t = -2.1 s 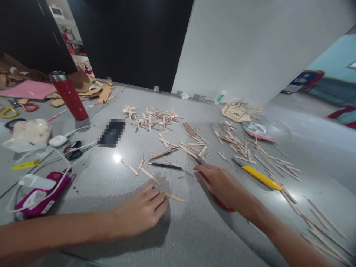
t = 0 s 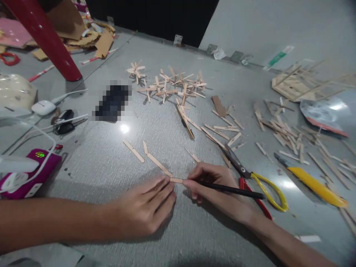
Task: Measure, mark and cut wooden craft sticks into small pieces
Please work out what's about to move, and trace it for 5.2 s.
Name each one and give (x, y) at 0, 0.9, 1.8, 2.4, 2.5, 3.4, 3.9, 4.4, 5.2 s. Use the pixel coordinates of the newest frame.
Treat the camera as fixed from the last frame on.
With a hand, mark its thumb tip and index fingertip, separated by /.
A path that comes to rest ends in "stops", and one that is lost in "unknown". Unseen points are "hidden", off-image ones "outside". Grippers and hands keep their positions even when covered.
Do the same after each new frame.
black pencil: (225, 188) (220, 188) (219, 188) (239, 176) (257, 180) (222, 190) (221, 194) (220, 190) (219, 190)
right hand: (182, 180)/(189, 187) (181, 175)/(193, 191) (182, 175)/(195, 193) (196, 161)/(207, 181) (207, 158)/(219, 176) (181, 178)/(195, 194) stops

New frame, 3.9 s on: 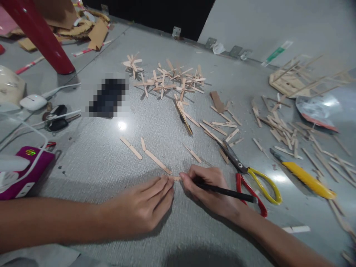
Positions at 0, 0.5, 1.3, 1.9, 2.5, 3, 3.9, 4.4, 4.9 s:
black pencil: (220, 190) (218, 186) (217, 185) (217, 184) (217, 183) (218, 183) (218, 181) stops

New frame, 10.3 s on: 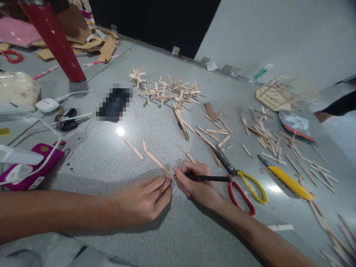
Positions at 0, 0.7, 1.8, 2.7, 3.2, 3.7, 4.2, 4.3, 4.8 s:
black pencil: (204, 177) (204, 178) (206, 179) (219, 170) (213, 166) (218, 131) (206, 116) stops
flat wooden craft stick: (173, 177) (173, 178) (174, 178) (178, 178) (177, 177) (179, 178) (176, 186) (172, 190) (171, 193)
left hand: (163, 198)/(171, 188) (163, 197)/(171, 188) (162, 197)/(171, 188) (160, 188)/(167, 180) (162, 184)/(160, 188) (166, 188)/(174, 180) (160, 187)/(169, 181) (162, 187)/(167, 184) (158, 186)/(171, 185)
right hand: (173, 167)/(187, 183) (173, 169)/(189, 184) (173, 170)/(192, 183) (194, 153)/(195, 165) (196, 151)/(192, 159) (242, 143)/(230, 120) (234, 149)/(237, 155) (240, 149)/(240, 155) (283, 145)/(289, 140)

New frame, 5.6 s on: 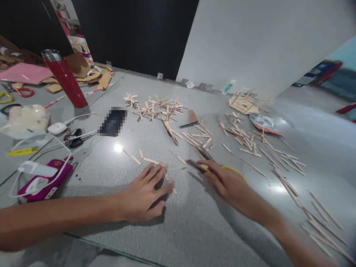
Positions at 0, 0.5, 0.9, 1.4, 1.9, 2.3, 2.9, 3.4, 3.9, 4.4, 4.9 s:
yellow utility knife: (214, 170) (192, 191) (191, 191) (191, 191) (194, 191) (192, 189) (192, 190) (195, 191) (195, 191) (193, 191) (192, 191)
left hand: (162, 201)/(174, 186) (161, 192)/(169, 176) (162, 192)/(168, 176) (163, 194)/(169, 175) (162, 193)/(168, 175) (163, 193)/(167, 175) (163, 195)/(166, 173) (162, 196)/(167, 174) (163, 197)/(167, 175) (164, 198)/(167, 173) (163, 195)/(166, 173)
right hand: (206, 170)/(198, 165) (190, 192)/(180, 179) (189, 195)/(180, 179) (189, 195)/(179, 180) (206, 202)/(177, 180) (205, 200)/(176, 181) (206, 207)/(177, 180) (208, 202)/(179, 176) (205, 205)/(177, 179) (208, 204)/(177, 180) (204, 203)/(178, 185)

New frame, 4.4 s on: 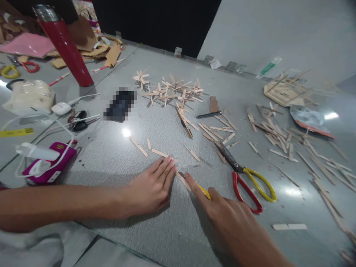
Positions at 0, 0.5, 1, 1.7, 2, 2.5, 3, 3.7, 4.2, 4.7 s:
yellow utility knife: (205, 192) (204, 192) (205, 194) (205, 202) (211, 200) (206, 200) (208, 198) (208, 198) (206, 198) (205, 194)
right hand: (221, 209)/(187, 177) (217, 208)/(187, 183) (222, 213)/(188, 181) (218, 217)/(188, 181) (222, 218)/(191, 179) (221, 213)/(192, 178) (220, 216)/(190, 177) (220, 217)/(185, 179) (219, 214)/(187, 180) (223, 212)/(188, 179)

